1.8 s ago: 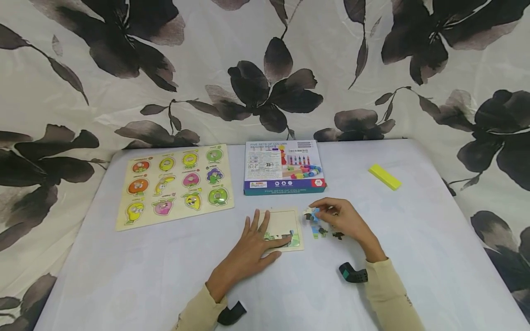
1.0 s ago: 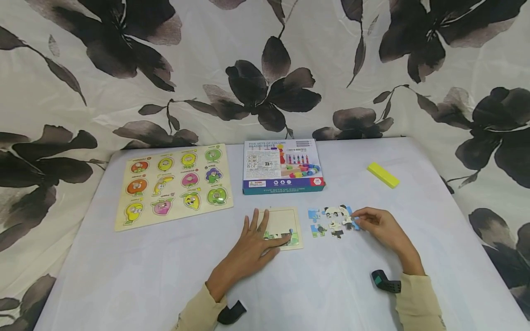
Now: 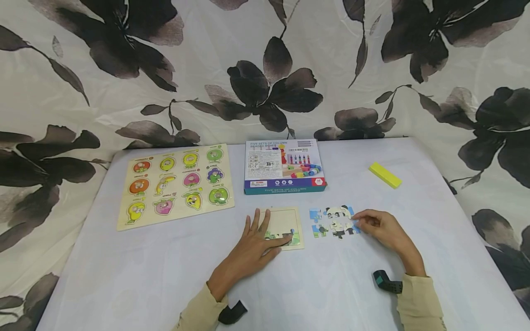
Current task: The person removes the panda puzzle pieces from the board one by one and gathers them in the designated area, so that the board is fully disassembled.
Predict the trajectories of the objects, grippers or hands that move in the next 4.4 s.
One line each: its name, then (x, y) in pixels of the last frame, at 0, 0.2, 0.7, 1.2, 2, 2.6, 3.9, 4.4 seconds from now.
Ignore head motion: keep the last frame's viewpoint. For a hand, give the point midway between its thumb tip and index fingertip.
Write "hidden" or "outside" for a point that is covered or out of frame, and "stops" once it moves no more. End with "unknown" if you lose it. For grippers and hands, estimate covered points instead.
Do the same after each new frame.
right hand: (346, 220) (344, 216) (299, 206) (264, 224) (263, 228) (260, 230) (260, 227) (264, 222)

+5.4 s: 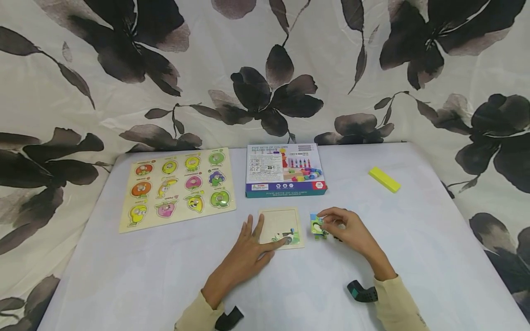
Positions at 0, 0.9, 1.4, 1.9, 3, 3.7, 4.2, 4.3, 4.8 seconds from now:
light green corner puzzle piece: (317, 226) (323, 246) (323, 249) stops
right hand: (310, 220) (316, 240) (316, 244) (319, 245) (318, 241) (278, 228) (271, 231) stops

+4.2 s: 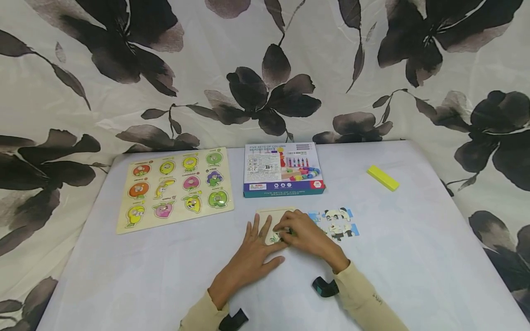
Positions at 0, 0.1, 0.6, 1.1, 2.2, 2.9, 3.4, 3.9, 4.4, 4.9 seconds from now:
black and white panda body puzzle piece: (277, 236) (276, 236) (276, 237) (277, 238) (278, 237) (290, 228) (328, 226) (341, 243) (340, 249) (341, 248)
right hand: (269, 231) (269, 231) (270, 233) (270, 233) (270, 233) (283, 219) (319, 219) (333, 238) (332, 244) (328, 235)

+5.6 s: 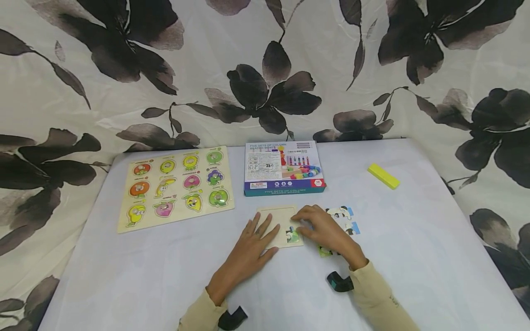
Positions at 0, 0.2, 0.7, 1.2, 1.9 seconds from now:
green and teal corner puzzle piece: (293, 235) (292, 236) (293, 236) (289, 235) (322, 223)
right hand: (286, 224) (286, 228) (285, 231) (283, 233) (315, 222)

